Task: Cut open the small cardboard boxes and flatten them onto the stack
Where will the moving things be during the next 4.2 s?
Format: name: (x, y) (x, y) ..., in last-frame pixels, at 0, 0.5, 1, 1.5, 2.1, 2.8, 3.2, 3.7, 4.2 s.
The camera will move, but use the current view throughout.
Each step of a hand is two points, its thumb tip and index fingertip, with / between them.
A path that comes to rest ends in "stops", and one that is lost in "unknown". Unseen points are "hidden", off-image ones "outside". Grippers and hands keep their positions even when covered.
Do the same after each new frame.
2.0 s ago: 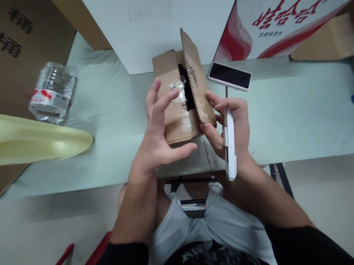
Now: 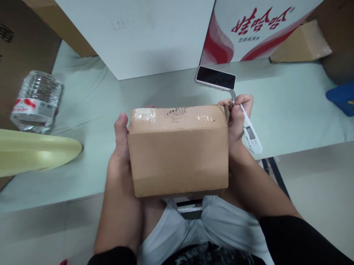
small brown cardboard box: (179, 152) (172, 148) (161, 118) (173, 120) (163, 101) (167, 100) (158, 114) (150, 128) (144, 125)
white utility knife: (247, 127) (246, 118) (228, 124) (230, 94) (214, 142) (198, 152) (226, 132) (201, 137) (218, 123)
left hand: (123, 108)/(155, 111) (125, 120)/(141, 112) (99, 105)/(114, 110) (118, 105)/(124, 118) (104, 106)/(124, 102) (107, 109)/(127, 104) unknown
right hand: (235, 107)/(234, 107) (234, 100)/(240, 100) (203, 122)/(215, 105) (205, 113)/(221, 107) (196, 129)/(213, 123) (182, 146)/(197, 143) (213, 117)/(230, 117) (191, 131)/(196, 124) (206, 116)/(212, 109)

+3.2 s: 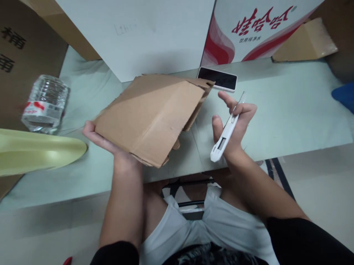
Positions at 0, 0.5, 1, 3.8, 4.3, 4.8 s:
small brown cardboard box: (159, 114) (151, 129) (146, 126) (330, 23) (308, 37) (305, 38)
white utility knife: (227, 132) (202, 137) (220, 123) (199, 109) stops
right hand: (213, 117)/(230, 117) (192, 131)/(197, 124) (207, 116)/(212, 109) (293, 60)/(298, 55) (282, 66)/(290, 63) (275, 73)/(282, 68)

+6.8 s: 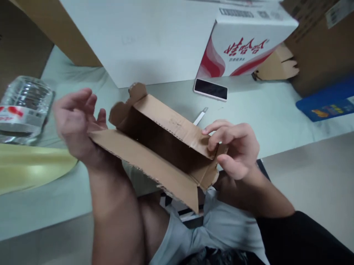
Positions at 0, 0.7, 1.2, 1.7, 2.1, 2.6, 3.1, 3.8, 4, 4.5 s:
small brown cardboard box: (160, 151) (173, 133) (177, 120) (179, 131) (164, 110) (182, 106) (171, 118) (170, 118) (172, 113) (176, 113)
white utility knife: (199, 118) (199, 118) (199, 118) (199, 118) (199, 118) (199, 118) (199, 118) (199, 119) (233, 93) (247, 158)
right hand: (216, 159)/(219, 160) (235, 148)/(230, 148) (215, 135)/(230, 112) (220, 147)/(208, 126) (211, 138)/(201, 115) (211, 153)/(210, 107) (195, 152)/(181, 123) (205, 123)/(202, 121) (226, 104)/(223, 101) (215, 140)/(200, 146)

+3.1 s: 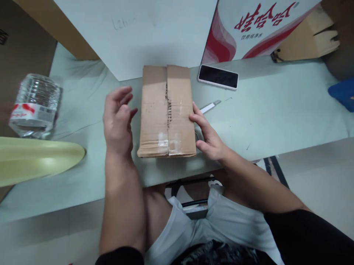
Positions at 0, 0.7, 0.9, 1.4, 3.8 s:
small brown cardboard box: (167, 110) (166, 110) (167, 105) (171, 105) (168, 107)
white utility knife: (206, 109) (202, 111) (242, 78) (247, 162) (248, 165)
left hand: (135, 108)/(134, 97) (154, 119)/(156, 107) (160, 115)/(157, 106) (178, 130)/(168, 106) (186, 156)/(176, 104)
right hand: (193, 148)/(180, 116) (209, 115)/(206, 113) (232, 92)/(229, 89) (207, 138)/(196, 143) (221, 153)/(220, 164)

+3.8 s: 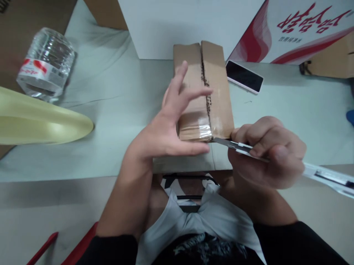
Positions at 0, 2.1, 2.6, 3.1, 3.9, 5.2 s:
small brown cardboard box: (202, 92) (206, 133) (209, 136) (207, 136) (199, 128) (186, 84)
white utility knife: (293, 166) hidden hidden hidden hidden (238, 112)
left hand: (211, 148)/(210, 92) (172, 84)/(177, 93) (160, 96)/(176, 114) (156, 105)/(170, 112) (161, 96)/(168, 94) (138, 78)/(149, 76)
right hand: (268, 149)/(254, 161) (277, 103)/(232, 105) (274, 101)/(244, 99) (269, 103)/(242, 98) unknown

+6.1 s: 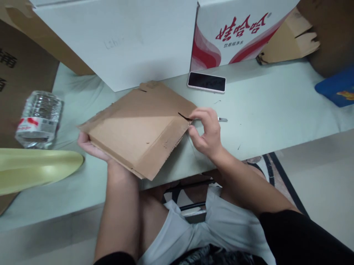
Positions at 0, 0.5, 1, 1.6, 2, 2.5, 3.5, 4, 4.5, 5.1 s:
small brown cardboard box: (138, 129) (144, 129) (129, 92) outside outside (283, 42) stops
small brown cardboard box: (55, 43) (55, 43) (55, 43) (55, 43) (55, 43) (55, 43) (7, 39) (19, 48) outside hidden
left hand: (83, 130)/(99, 131) (52, 126)/(93, 118) (54, 128)/(91, 110) (67, 124)/(101, 107) (78, 116)/(110, 103) (77, 116)/(107, 103) (41, 131)/(75, 128) (40, 131)/(73, 128) outside (66, 128)/(87, 129)
right hand: (191, 126)/(188, 123) (198, 115)/(198, 110) (215, 110)/(205, 111) outside (301, 51)/(305, 47) (258, 83)/(258, 81) (40, 61)/(34, 53) (46, 57)/(47, 55) (97, 113)/(91, 119) (196, 175)/(193, 166)

